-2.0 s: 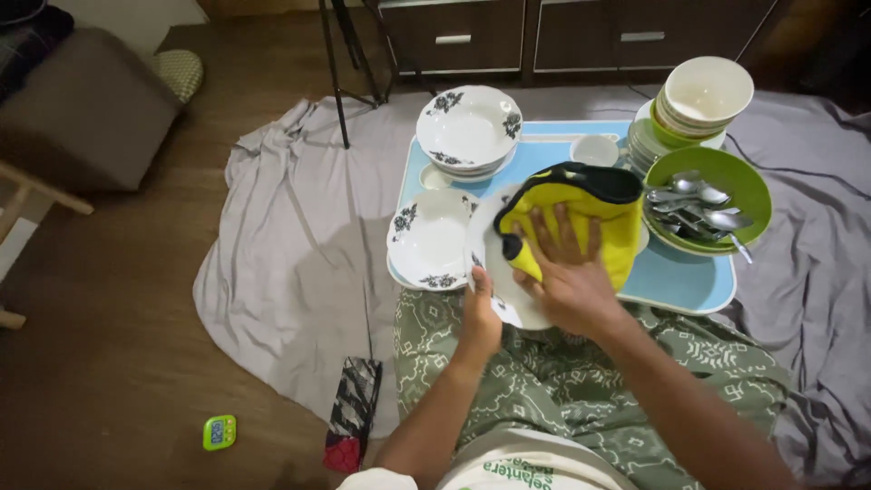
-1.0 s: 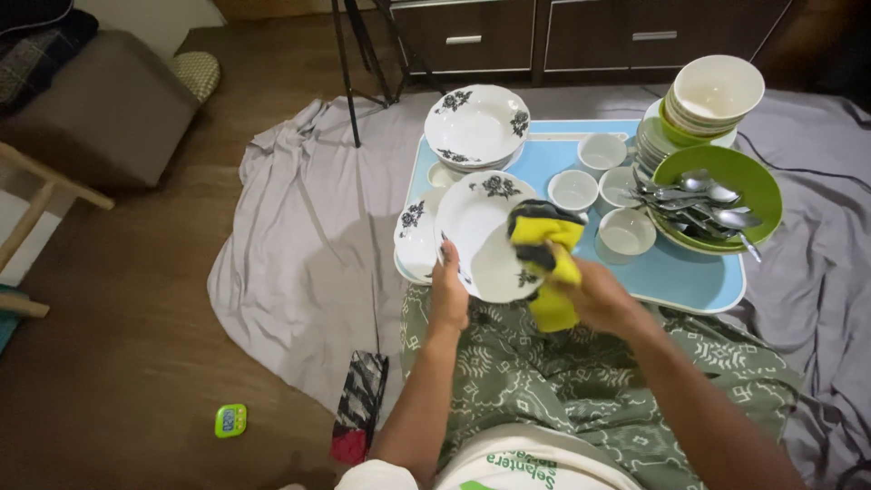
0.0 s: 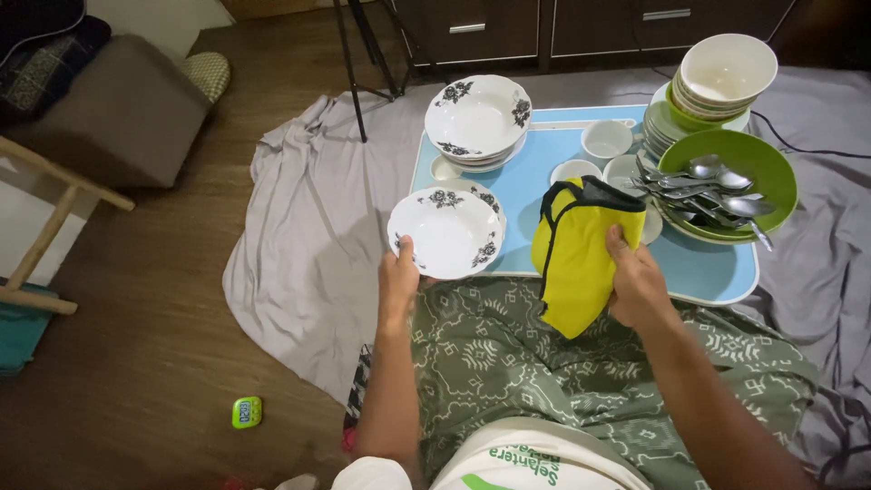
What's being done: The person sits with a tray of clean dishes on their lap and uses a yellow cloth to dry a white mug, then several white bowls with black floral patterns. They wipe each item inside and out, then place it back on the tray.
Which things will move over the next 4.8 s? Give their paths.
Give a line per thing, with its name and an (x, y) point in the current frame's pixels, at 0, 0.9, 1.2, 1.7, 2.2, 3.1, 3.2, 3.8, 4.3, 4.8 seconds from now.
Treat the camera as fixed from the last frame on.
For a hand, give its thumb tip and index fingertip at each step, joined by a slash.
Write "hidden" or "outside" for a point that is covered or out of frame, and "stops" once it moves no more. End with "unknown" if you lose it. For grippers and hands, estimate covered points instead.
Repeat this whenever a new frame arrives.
yellow cloth with black trim: (585, 252) (586, 250) (584, 259) (582, 268) (581, 271) (580, 211) (559, 217) (586, 211) (537, 253) (560, 217)
white bowl with black flowers: (478, 116) (478, 116) (478, 116) (477, 123) (476, 125) (503, 189) (524, 206) (534, 232) (522, 222) (549, 253)
left hand: (411, 235)/(419, 258) (411, 214)/(396, 237) (445, 145)/(422, 157) (453, 147)/(434, 154) (442, 144)/(428, 149) (449, 183)/(448, 178) (477, 193)/(477, 184) (468, 223)/(482, 200) (450, 232)/(465, 207) (477, 239)/(491, 216)
right hand: (615, 219)/(596, 235) (621, 230)/(608, 231) (615, 232)/(602, 232) (607, 244)/(582, 259) (612, 240)/(584, 256) (613, 202)/(591, 195) (589, 209)/(579, 193) (520, 249)/(530, 194) (490, 302)/(476, 259) (496, 260)/(493, 205)

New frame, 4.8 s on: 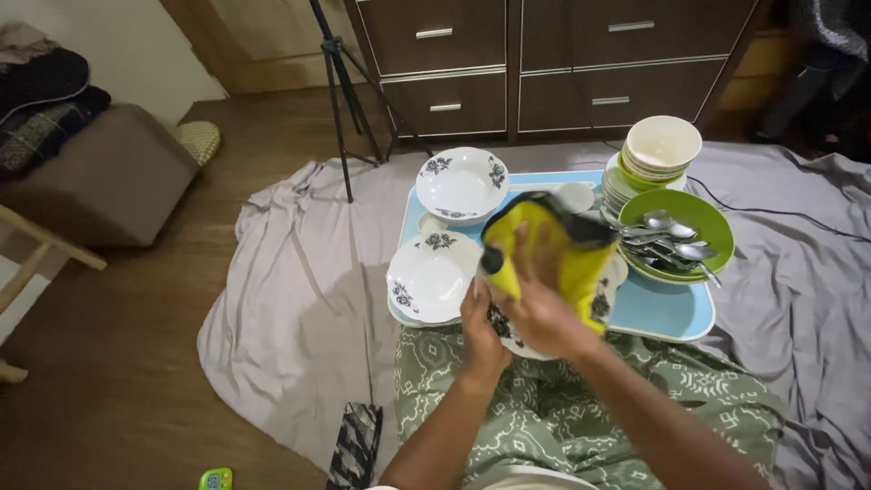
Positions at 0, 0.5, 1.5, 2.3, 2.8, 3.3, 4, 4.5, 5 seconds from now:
yellow cloth with black trim: (551, 255) (540, 289) (556, 261) (523, 289) (569, 254) (530, 301) (545, 259) (533, 288) (535, 300)
white bowl with black flowers: (542, 290) (515, 266) (508, 271) (535, 273) (537, 282) (523, 278) (531, 283) (545, 271) (527, 271)
left hand: (480, 275)/(490, 256) (444, 272)/(467, 261) (439, 269)/(462, 254) (467, 272)/(484, 261) (476, 276)/(482, 259) (458, 268)/(479, 259) (462, 267)/(481, 260) (463, 264)/(501, 254) (461, 273)/(477, 258)
right hand: (496, 295)/(492, 245) (506, 351)/(490, 295) (507, 305)/(506, 257) (479, 337)/(468, 291) (518, 291)/(520, 249) (491, 348)/(481, 307) (493, 292)/(490, 250) (491, 332)/(474, 289) (497, 350)/(481, 315)

